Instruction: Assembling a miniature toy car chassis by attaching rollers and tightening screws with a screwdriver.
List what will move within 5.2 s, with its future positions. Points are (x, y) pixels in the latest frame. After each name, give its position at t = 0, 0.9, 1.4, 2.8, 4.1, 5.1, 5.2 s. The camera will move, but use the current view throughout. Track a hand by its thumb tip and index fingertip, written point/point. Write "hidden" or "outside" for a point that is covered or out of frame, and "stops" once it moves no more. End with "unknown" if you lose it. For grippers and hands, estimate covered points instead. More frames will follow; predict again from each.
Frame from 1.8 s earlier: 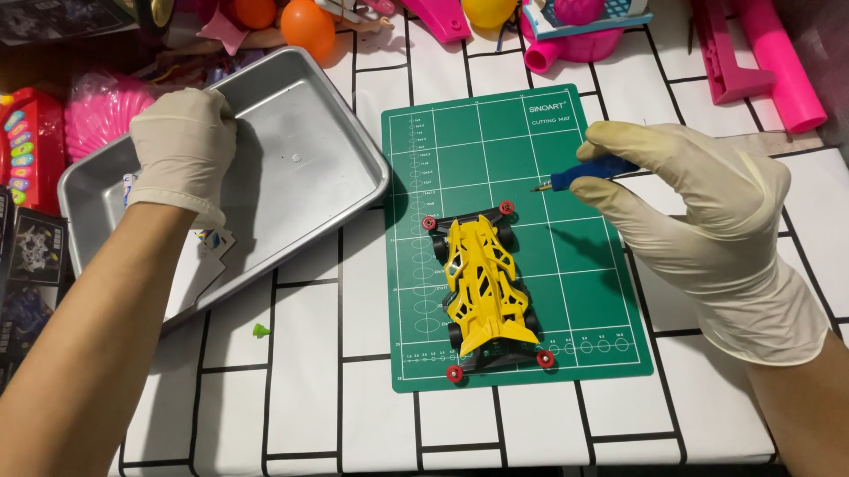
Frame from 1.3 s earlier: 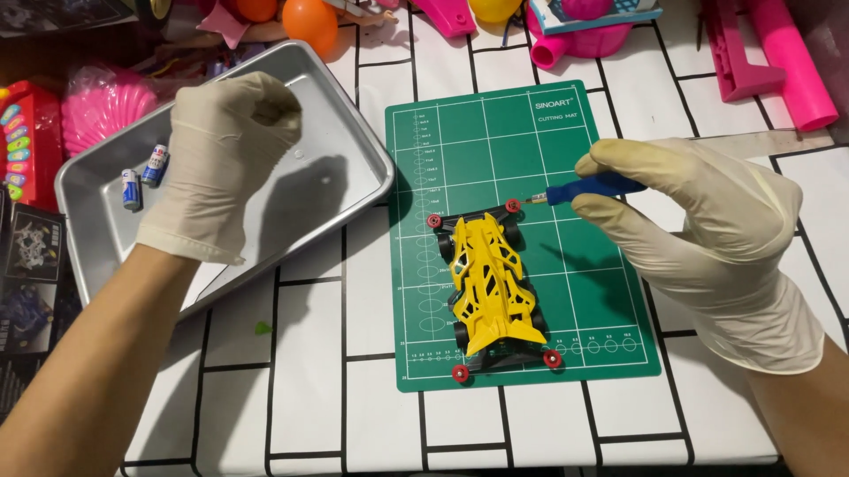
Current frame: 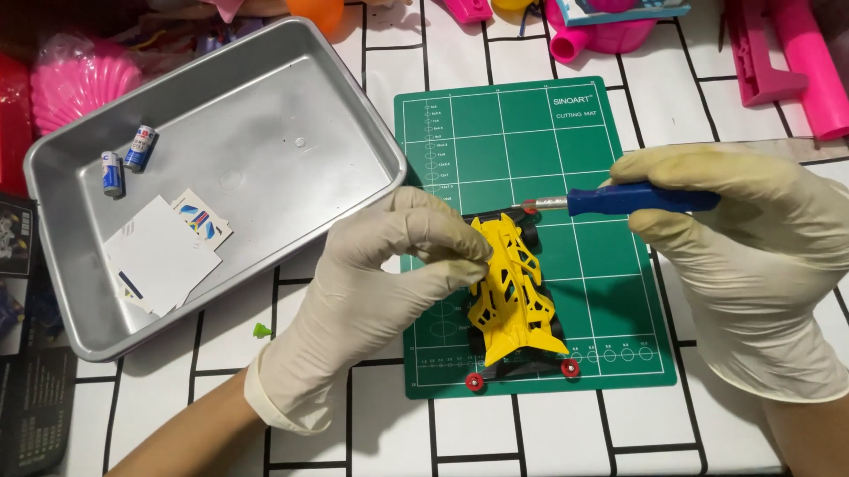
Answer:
blue-handled screwdriver: (624, 200) (571, 253) (569, 246) (560, 254) (536, 165) (450, 189) (450, 190)
tiny metal screw: hidden (472, 257) (467, 250) (464, 250) (480, 212) hidden hidden
left hand: (484, 270)/(479, 253) (461, 263)/(457, 246) (455, 261)/(452, 242) (456, 259)/(447, 243) (430, 255)/(424, 184) (408, 223)/(433, 187) (413, 224)/(441, 193)
right hand: (629, 208)/(655, 175) (583, 268)/(608, 242) (579, 253)/(613, 231) (540, 268)/(574, 236) (525, 180)/(553, 113) (443, 203)/(448, 162) (444, 202)/(446, 162)

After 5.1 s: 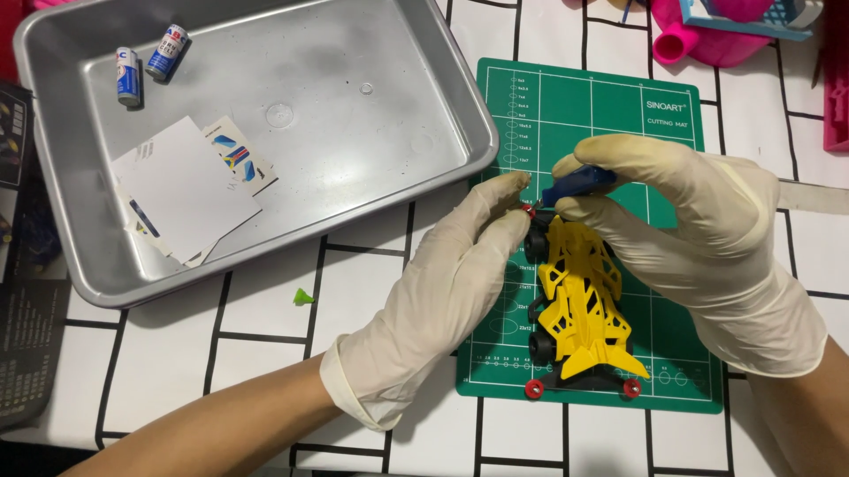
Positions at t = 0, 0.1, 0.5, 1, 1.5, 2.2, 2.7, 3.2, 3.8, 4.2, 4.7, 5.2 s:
blue-handled screwdriver: (573, 186) (571, 187) (567, 194) (566, 195) (565, 192) (571, 190) (565, 190) (565, 195) (565, 197) stops
left hand: (516, 215)/(527, 175) (517, 216)/(531, 182) (518, 217)/(528, 188) (516, 213)/(528, 187) (515, 213)/(528, 186) (517, 211)/(534, 192) (520, 213)/(539, 196) stops
right hand: (554, 199)/(585, 156) (555, 198)/(583, 155) (560, 200)/(570, 170) (559, 199)/(568, 171) (553, 202)/(572, 166) (535, 215)/(584, 157) (562, 184)/(568, 158) (583, 178)/(570, 163) (594, 176)/(575, 175) (574, 192)/(580, 174) (595, 175)/(575, 169) (574, 189)/(582, 174)

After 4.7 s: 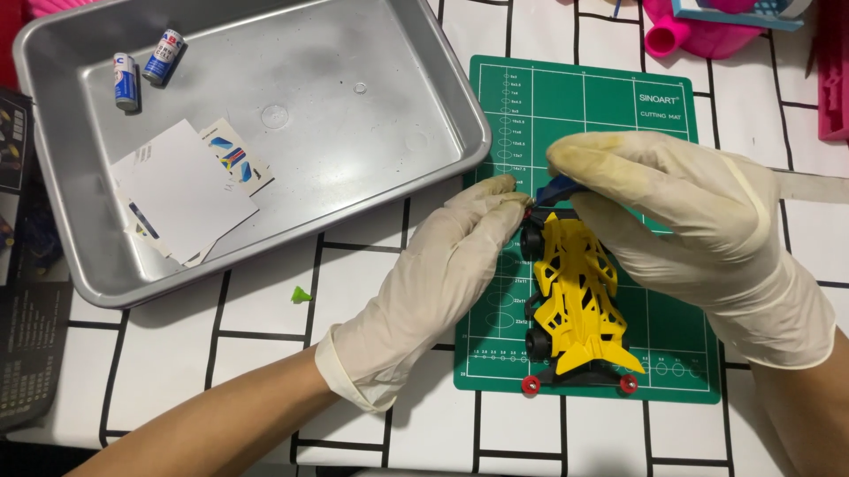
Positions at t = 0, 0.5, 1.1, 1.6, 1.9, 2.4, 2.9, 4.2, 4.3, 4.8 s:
blue-handled screwdriver: (556, 189) (556, 195) (554, 195) (555, 197) (555, 196) (603, 189) outside (787, 211) stops
left hand: (513, 206)/(532, 194) (513, 207)/(533, 194) (514, 208)/(534, 196) (513, 206)/(533, 195) (512, 208)/(533, 196) (515, 211)/(533, 196) (518, 211)/(536, 201) (545, 292)/(544, 192) (543, 289)/(541, 190) (552, 318)/(528, 239)
right hand: (585, 167)/(564, 162) (565, 182)/(572, 167) (570, 185)/(570, 161) (564, 183)/(576, 166) (561, 186)/(569, 165) (587, 202)/(615, 167) (838, 195)/outside (675, 279)/(673, 262) (661, 277)/(669, 259) outside

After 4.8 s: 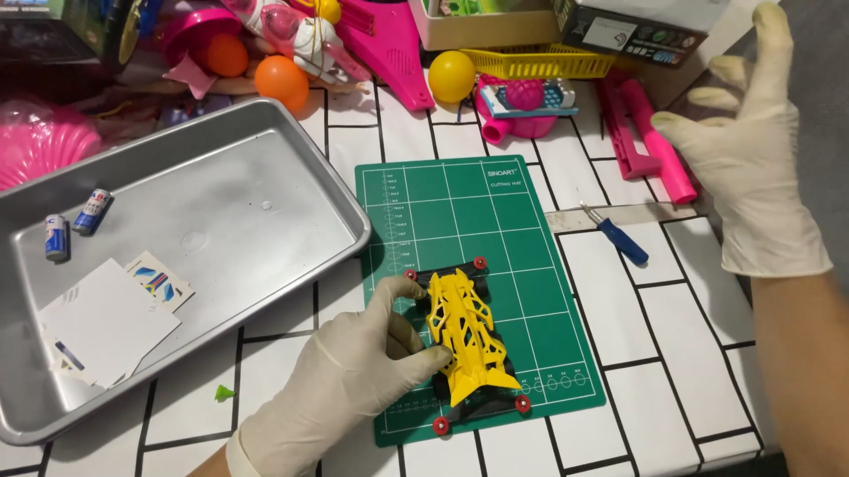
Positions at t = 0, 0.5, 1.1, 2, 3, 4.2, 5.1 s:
yellow toy car with red rollers: (464, 338) (468, 354) (472, 361) (457, 357) (375, 378) (466, 200) (481, 215)
open cardboard box: (650, 24) (628, 8) (648, 20) (651, 47) (516, 155) (474, 268) (474, 268)
left hand: (445, 359)/(419, 298) (432, 374)/(427, 296) (454, 363)/(437, 294) (433, 350)/(414, 279) (335, 367)/(334, 276) (439, 188)/(446, 163) (462, 197)/(458, 165)
right hand: (650, 119)/(759, 6) (650, 75)/outside (641, 83)/(732, 15) (652, 137)/(744, 80) (571, 251)/(599, 247) (590, 212)/(573, 198) (553, 255)/(553, 243)

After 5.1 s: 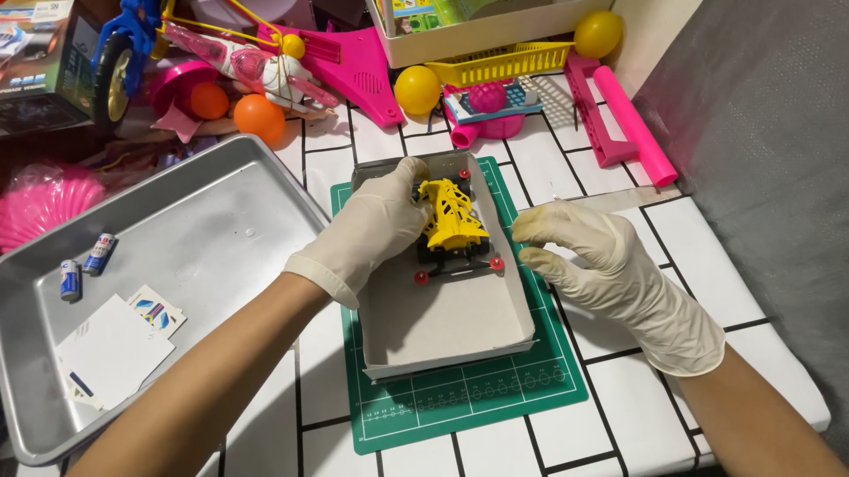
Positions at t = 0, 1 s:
left hand: (431, 204)/(428, 174) (364, 283)/(343, 237)
right hand: (513, 252)/(513, 240) (516, 255)/(513, 210)

